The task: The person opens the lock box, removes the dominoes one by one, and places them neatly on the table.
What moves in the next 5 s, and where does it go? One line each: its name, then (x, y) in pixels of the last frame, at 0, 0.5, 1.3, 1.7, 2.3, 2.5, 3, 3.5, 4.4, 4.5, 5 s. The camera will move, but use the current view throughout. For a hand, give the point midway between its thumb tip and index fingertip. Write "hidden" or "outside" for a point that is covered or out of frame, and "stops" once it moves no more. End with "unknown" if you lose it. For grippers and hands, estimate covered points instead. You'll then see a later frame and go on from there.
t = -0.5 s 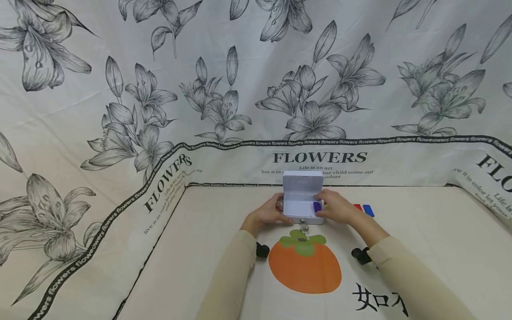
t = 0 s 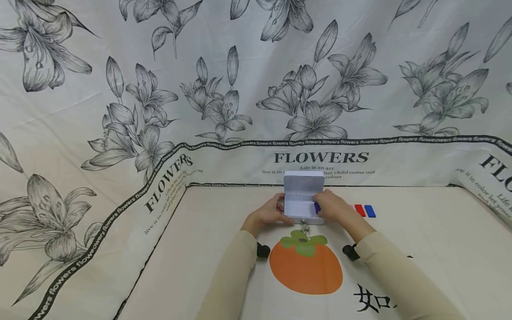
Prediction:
purple domino: (317, 207) (311, 208) (309, 209) (309, 208) (307, 205) (307, 203) (311, 202) (318, 202) (341, 204) (345, 204) (367, 205)
right hand: (323, 208) (318, 211) (315, 211) (315, 212) (312, 207) (312, 205) (316, 204) (324, 203) (346, 206) (349, 206) (372, 207)

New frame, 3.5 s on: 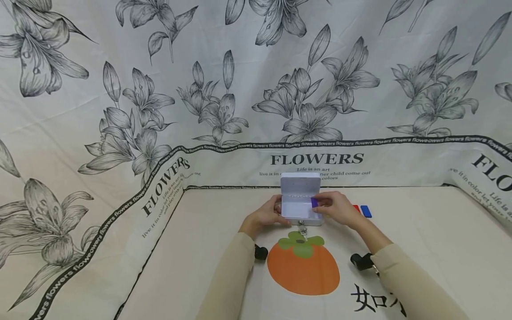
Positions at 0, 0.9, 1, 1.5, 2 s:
purple domino: (314, 203) (337, 205) (341, 204) (363, 205) (375, 206)
right hand: (320, 204) (342, 207) (345, 207) (367, 207) (381, 209)

